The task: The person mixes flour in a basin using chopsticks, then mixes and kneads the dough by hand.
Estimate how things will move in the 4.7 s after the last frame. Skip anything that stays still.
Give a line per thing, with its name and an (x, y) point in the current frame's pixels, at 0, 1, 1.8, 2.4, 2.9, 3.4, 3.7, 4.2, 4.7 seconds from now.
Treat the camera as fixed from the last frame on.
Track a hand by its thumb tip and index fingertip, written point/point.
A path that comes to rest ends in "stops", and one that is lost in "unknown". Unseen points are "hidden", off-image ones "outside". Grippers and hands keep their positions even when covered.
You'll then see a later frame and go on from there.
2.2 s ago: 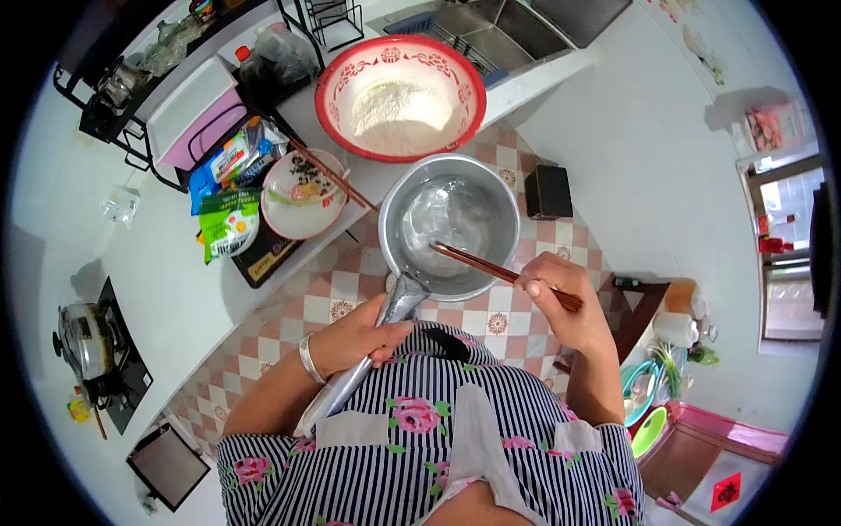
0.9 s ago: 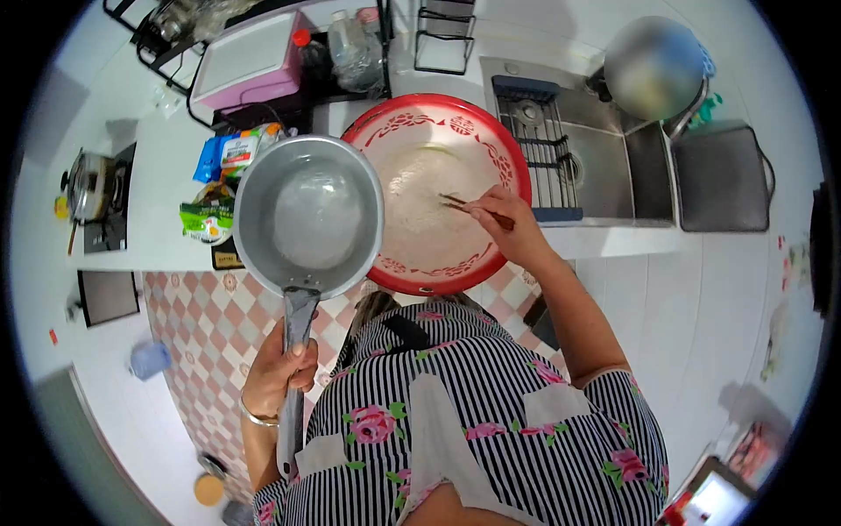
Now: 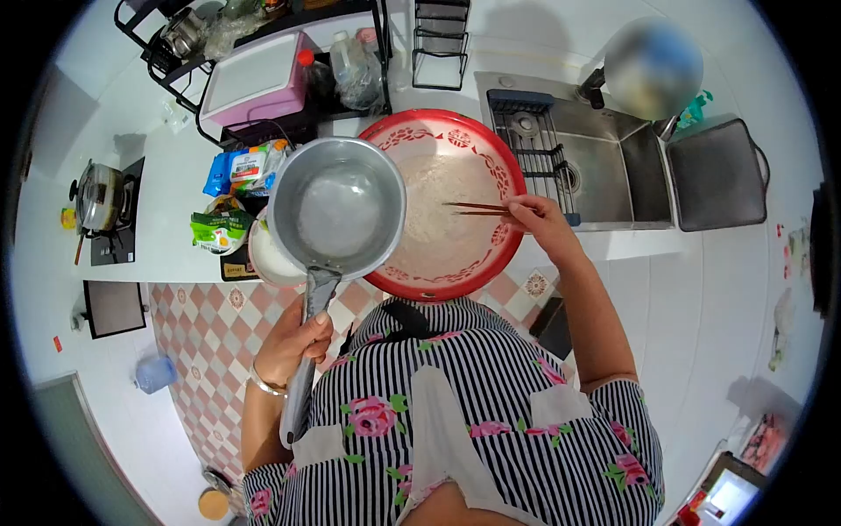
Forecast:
metal water ladle with long handle: (336, 210) (345, 197) (379, 185) (348, 187) (317, 200) (321, 202) (325, 200) (338, 194) (349, 179)
pair of brown wooden chopsticks: (491, 209) (484, 224) (476, 230) (475, 229) (467, 224) (480, 229) (470, 213) (483, 213) (472, 208)
left hand: (324, 314)/(333, 299) (329, 293)/(331, 279) (359, 277)/(352, 261) (322, 280)/(322, 278) (304, 298)/(311, 295) (311, 298)/(315, 290) (313, 299)/(318, 289) (324, 293)/(324, 280) (335, 266)/(330, 266)
right hand: (511, 207)/(503, 206) (501, 231)/(502, 227) (488, 238)/(491, 238) (484, 234)/(486, 234) (479, 229)/(482, 228) (486, 234)/(492, 233) (476, 219)/(482, 217) (494, 221)/(495, 220) (479, 214)/(481, 214)

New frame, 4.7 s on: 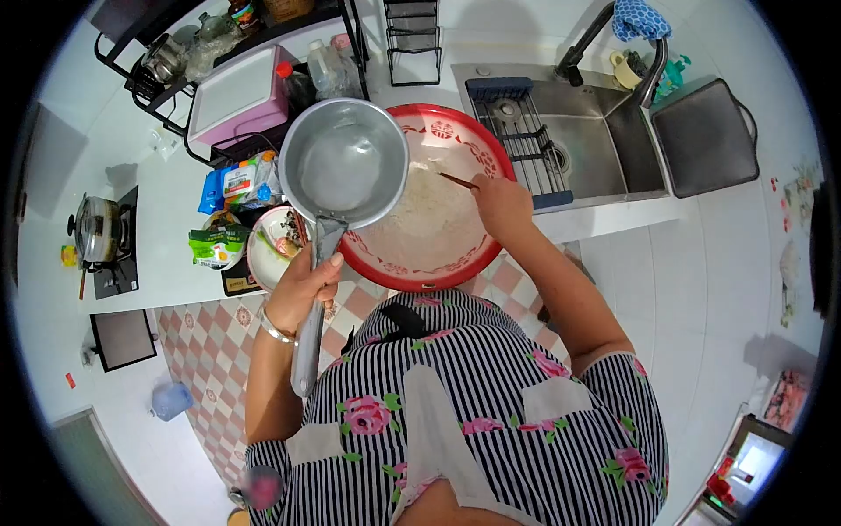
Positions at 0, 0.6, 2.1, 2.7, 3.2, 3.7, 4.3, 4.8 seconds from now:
metal water ladle with long handle: (343, 167) (328, 165) (312, 174) (312, 178) (326, 179) (326, 172) (318, 174) (312, 174)
pair of brown wooden chopsticks: (469, 185) (464, 190) (444, 191) (447, 188) (446, 194) (449, 205) (442, 195) (438, 204)
left hand: (339, 255)/(334, 257) (335, 253)/(329, 255) (321, 259)/(318, 257) (320, 262)/(318, 259) (333, 263)/(329, 262) (336, 254)/(332, 244) (333, 258)/(326, 242) (323, 249)/(322, 255)
right hand: (477, 190)/(479, 190) (470, 194)/(475, 194) (448, 196)/(453, 194) (450, 191)/(456, 192) (452, 199)/(457, 197) (454, 207)/(459, 206) (449, 199)/(457, 201) (442, 206)/(450, 207)

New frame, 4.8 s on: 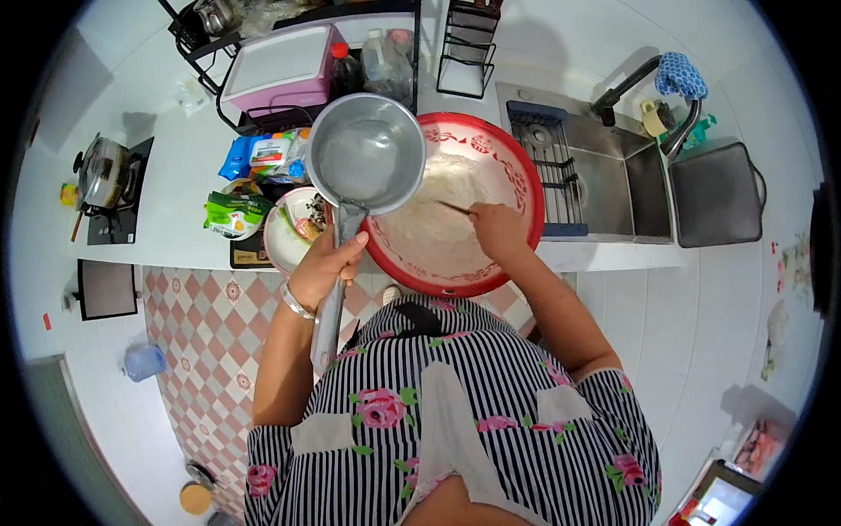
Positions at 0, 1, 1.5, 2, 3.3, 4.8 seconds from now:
metal water ladle with long handle: (365, 158) (355, 152) (346, 150) (346, 151) (367, 118) (382, 115)
pair of brown wooden chopsticks: (468, 212) (463, 207) (476, 185) (467, 208) (483, 191) (495, 184)
left hand: (365, 234)/(357, 239) (354, 236)/(352, 233) (350, 235)/(346, 234) (352, 233)/(345, 230) (370, 197)/(358, 205) (383, 183)/(369, 195)
right hand: (472, 214)/(478, 216) (471, 212)/(476, 216) (480, 196)/(485, 196) (472, 210)/(478, 212) (494, 195)/(495, 200) (503, 191)/(502, 196)

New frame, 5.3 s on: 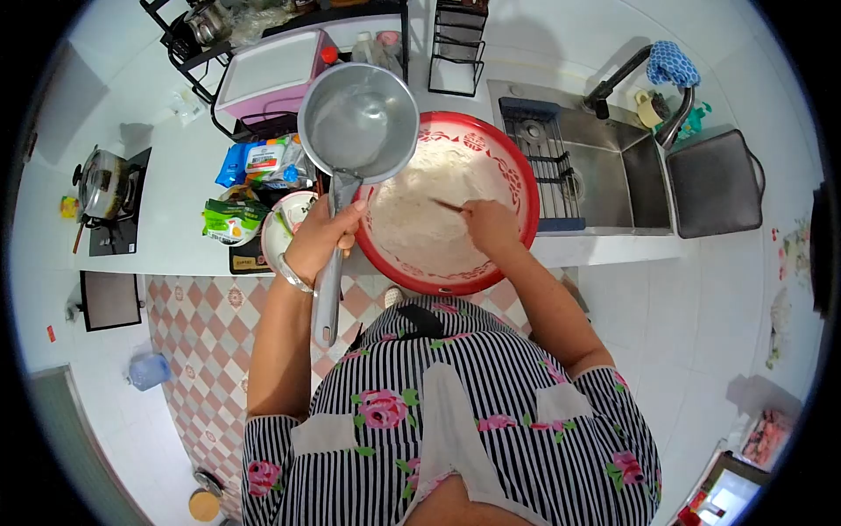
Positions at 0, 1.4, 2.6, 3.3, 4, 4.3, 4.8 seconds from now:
metal water ladle with long handle: (357, 128) (329, 192) (337, 197) (348, 195) (355, 191) (344, 187) (331, 187)
pair of brown wooden chopsticks: (459, 209) (465, 185) (462, 237) (473, 228) (474, 237) (460, 192) (463, 224)
left hand: (365, 200)/(352, 215) (335, 291)/(329, 277) (340, 296)/(335, 283) (349, 293)/(340, 289) (352, 290)/(342, 287) (340, 283)/(337, 283) (328, 280)/(330, 281)
right hand: (465, 212)/(469, 214) (471, 192)/(474, 194) (475, 238)/(476, 234) (484, 231)/(485, 227) (482, 237)/(484, 236) (469, 199)/(474, 201) (471, 225)/(476, 224)

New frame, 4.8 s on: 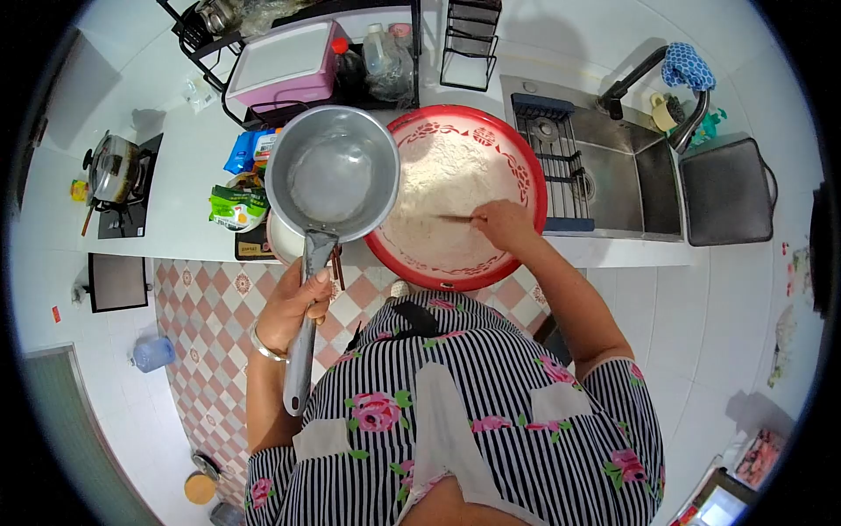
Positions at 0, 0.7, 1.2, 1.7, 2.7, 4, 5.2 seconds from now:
metal water ladle with long handle: (332, 178) (326, 178) (331, 177) (327, 176) (332, 172) (334, 151) (345, 136)
pair of brown wooden chopsticks: (468, 220) (451, 237) (453, 213) (472, 195) (473, 178) (469, 186) (468, 243)
left hand: (325, 270)/(328, 271) (323, 273)/(328, 265) (324, 272)/(330, 267) (322, 269)/(328, 264) (329, 266)/(333, 262) (339, 240)/(334, 235) (335, 216)/(333, 230)
right hand: (476, 222)/(481, 220) (462, 239)/(468, 241) (461, 219)/(468, 221) (477, 198)/(481, 200) (477, 189)/(483, 191) (476, 192)/(481, 196) (476, 250)/(481, 250)

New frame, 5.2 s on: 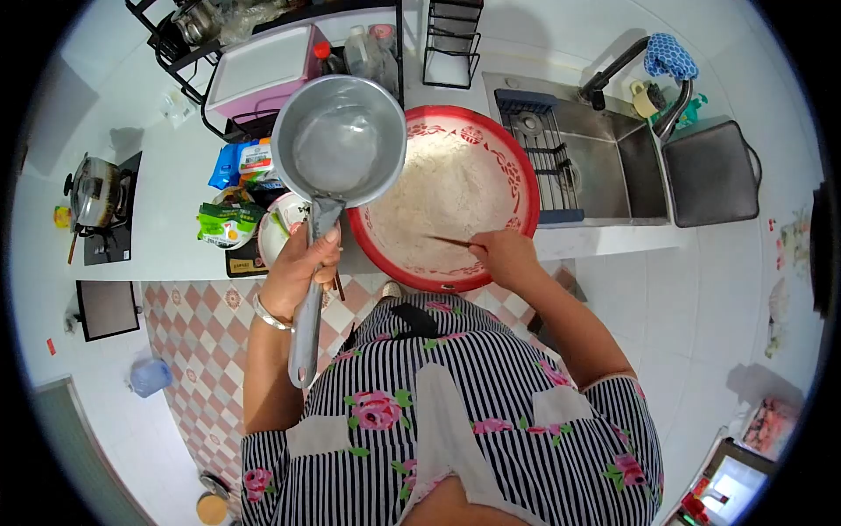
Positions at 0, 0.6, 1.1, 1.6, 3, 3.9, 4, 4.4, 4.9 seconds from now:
pair of brown wooden chopsticks: (463, 243) (480, 172) (447, 249) (487, 177) (469, 254) (457, 221) (471, 195) (460, 203) (493, 187)
right hand: (471, 249)/(475, 250) (483, 181)/(489, 182) (458, 252)/(463, 251) (497, 182)/(498, 187) (483, 260)/(489, 258) (472, 227)/(477, 229) (482, 202)/(484, 204) (474, 213)/(475, 213) (504, 195)/(510, 199)

